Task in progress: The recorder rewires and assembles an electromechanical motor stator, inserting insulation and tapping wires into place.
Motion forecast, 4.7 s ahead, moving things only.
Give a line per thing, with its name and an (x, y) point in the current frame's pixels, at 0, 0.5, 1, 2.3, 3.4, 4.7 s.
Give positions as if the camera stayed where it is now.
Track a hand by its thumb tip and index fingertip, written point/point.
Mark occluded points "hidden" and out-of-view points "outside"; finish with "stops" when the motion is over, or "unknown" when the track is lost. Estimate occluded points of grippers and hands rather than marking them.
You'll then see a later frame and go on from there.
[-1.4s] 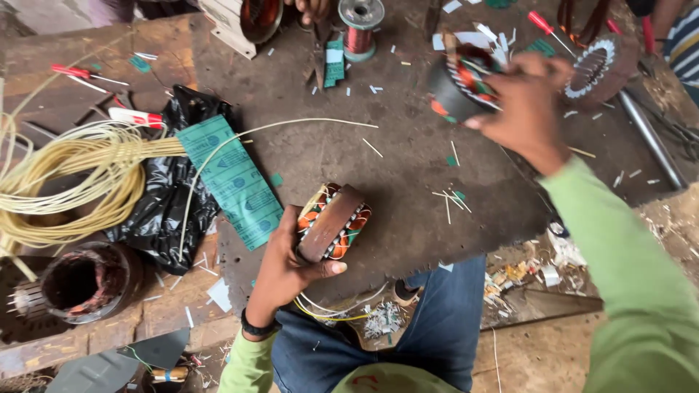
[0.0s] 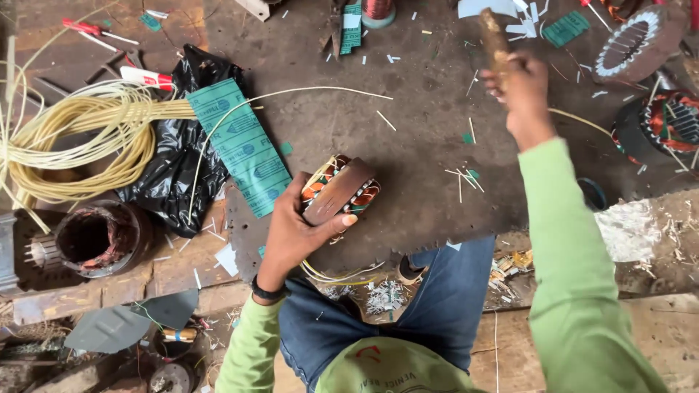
brown wound stator with yellow and white leads: (340, 191) (340, 198) (331, 204) (333, 208) stops
flat wooden stick: (496, 49) (536, 113) (400, 264) (377, 276) (417, 277) (392, 277)
left hand: (355, 221)/(323, 194) (351, 228)/(326, 203) (352, 228)/(328, 207) (348, 219)/(323, 206) (356, 216)/(320, 205) (341, 242)/(279, 194)
right hand: (508, 59)/(505, 56) (555, 119)/(518, 105) (403, 297)/(410, 257) (377, 313)/(382, 273) (370, 329)/(362, 315) (399, 315)/(402, 275)

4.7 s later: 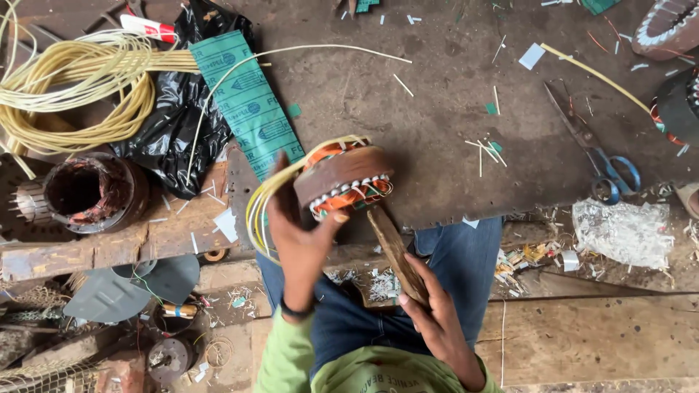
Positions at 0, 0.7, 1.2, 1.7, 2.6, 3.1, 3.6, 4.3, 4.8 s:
brown wound stator with yellow and white leads: (343, 178) (351, 167) (350, 169) (354, 165) (361, 174) (367, 173) (370, 163) (354, 177) (364, 173)
flat wooden stick: (398, 257) (518, 353) (517, 341) (386, 257) (550, 267) (369, 259) (413, 250) (455, 292) (439, 300)
left hand: (346, 214)/(281, 159) (378, 170)/(335, 176) (381, 173)/(325, 179) (390, 168)/(332, 170) (340, 114)/(360, 148) (338, 100)/(381, 139) (396, 167)/(330, 111) (387, 181)/(318, 152) (397, 177)/(362, 141)
right hand: (401, 296)/(407, 256) (451, 332)/(474, 302) (419, 326)/(423, 304) (378, 291)/(386, 254) (495, 293)/(546, 271) (368, 315)/(374, 271) (405, 296)/(417, 254) (444, 333)/(466, 301) (414, 337)/(413, 320)

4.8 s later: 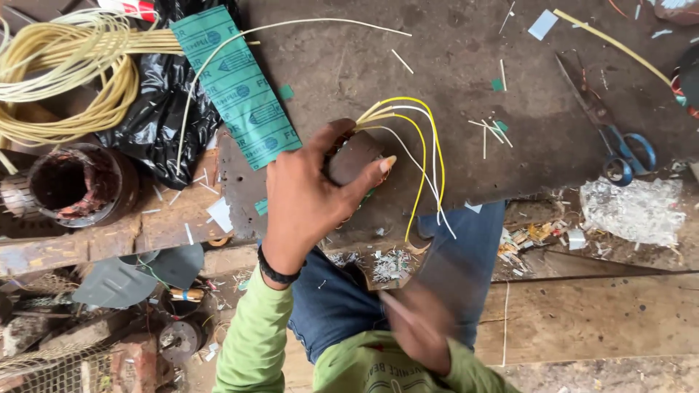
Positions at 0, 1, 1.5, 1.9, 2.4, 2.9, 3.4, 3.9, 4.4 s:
brown wound stator with yellow and white leads: (353, 160) (362, 152) (364, 151) (363, 148) (349, 166) (355, 348) (342, 236) (355, 179) (347, 173)
flat wooden stick: (437, 286) (501, 316) (387, 243) (395, 242) (457, 244) (352, 214) (322, 302) (460, 277) (423, 240)
left hand: (388, 165)/(351, 125) (399, 151)/(355, 117) (405, 150)/(360, 118) (404, 150)/(352, 115) (359, 198)/(332, 167) outside/(360, 302) (393, 244)/(336, 155) (395, 194)/(357, 128) (383, 179)/(361, 146)
right hand: (412, 322)/(410, 307) (415, 319)/(429, 297) (379, 292)/(389, 253) (393, 298)/(413, 255) (436, 300)/(463, 256) (351, 306)/(357, 267) (316, 345)/(305, 298) (473, 358)/(447, 319) (427, 295)/(435, 252)

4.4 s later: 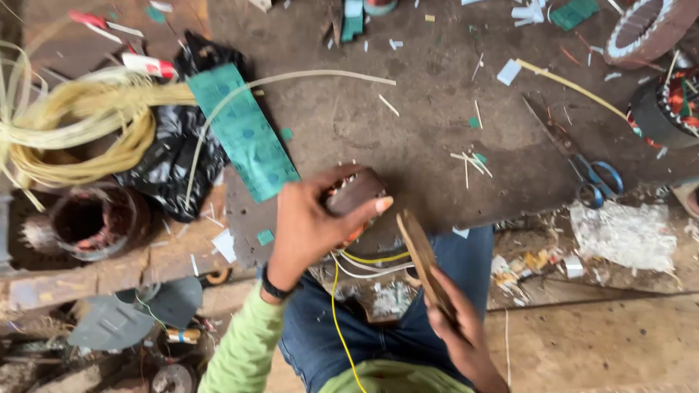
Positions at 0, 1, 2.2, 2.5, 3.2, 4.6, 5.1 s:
brown wound stator with yellow and white leads: (353, 198) (356, 196) (358, 190) (359, 189) (364, 183) (362, 200) (360, 197)
flat wooden stick: (425, 264) (376, 277) (444, 287) (378, 274) (437, 261) (422, 249) (433, 252)
left hand: (385, 202)/(364, 174) (371, 209)/(366, 169) (373, 200)/(364, 161) (377, 195)/(361, 159) (391, 183)/(365, 146) (370, 189)/(388, 147) (352, 232)/(333, 179)
right hand: (431, 319)/(437, 276) (386, 327)/(386, 298) (428, 330)/(454, 292) (386, 318)/(403, 277) (431, 321)/(442, 280) (413, 301)/(423, 260) (422, 291)/(438, 259)

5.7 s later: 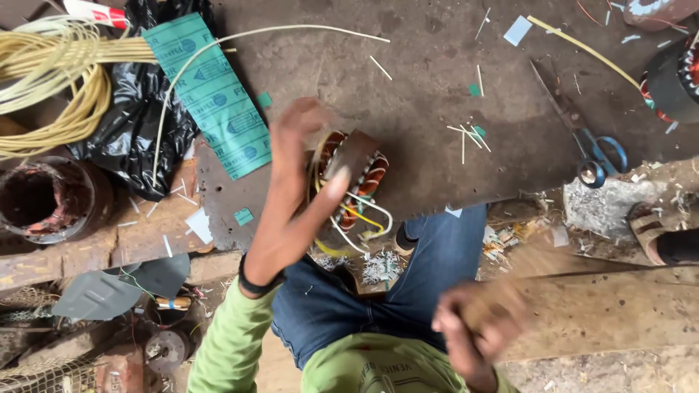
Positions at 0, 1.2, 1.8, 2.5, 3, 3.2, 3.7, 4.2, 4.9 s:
brown wound stator with yellow and white leads: (348, 175) (360, 187) (358, 187) (363, 180) (343, 173) (338, 172) (336, 171) (338, 174) (342, 174)
flat wooden stick: (505, 289) (449, 273) (404, 243) (490, 239) (428, 247) (425, 242) (534, 346) (498, 335) (435, 263)
left hand: (349, 169)/(326, 117) (394, 107)/(380, 142) (397, 120)/(381, 133) (379, 158)/(343, 109) (358, 216)/(327, 176) (350, 207)/(325, 154) (352, 193)/(329, 152) (359, 190)/(335, 157) (364, 186)/(339, 154)
right hand: (450, 317)/(497, 280) (394, 309)/(413, 298) (387, 285)/(403, 245) (460, 281)/(496, 240) (412, 286)/(433, 245) (414, 278)/(431, 242) (436, 348)/(450, 301) (393, 299)/(400, 277) (399, 300)/(391, 281)

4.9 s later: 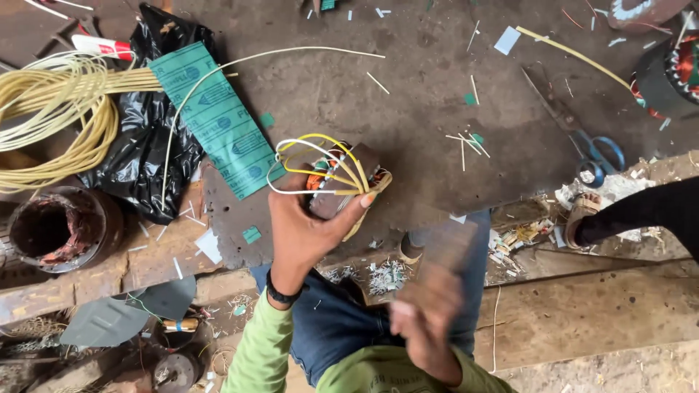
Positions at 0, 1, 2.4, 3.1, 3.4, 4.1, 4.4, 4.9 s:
brown wound stator with yellow and white leads: (345, 183) (360, 175) (362, 179) (359, 181) (360, 174) (363, 172) (369, 168) (368, 167)
flat wooden stick: (439, 267) (390, 247) (376, 263) (377, 265) (369, 272) (606, 225) (471, 277) (389, 254)
left hand: (367, 195)/(341, 164) (401, 181)/(335, 122) (392, 187)/(368, 149) (387, 185)/(362, 148) (389, 179)/(365, 144) (400, 179)/(366, 137) (388, 186)/(355, 122) (394, 196)/(334, 118)
right hand: (405, 305)/(397, 287) (392, 298)/(395, 253) (370, 304)/(375, 266) (379, 309)/(378, 267) (407, 304)/(429, 259) (569, 259)/(618, 227) (450, 313)/(468, 286) (383, 305)/(392, 254)

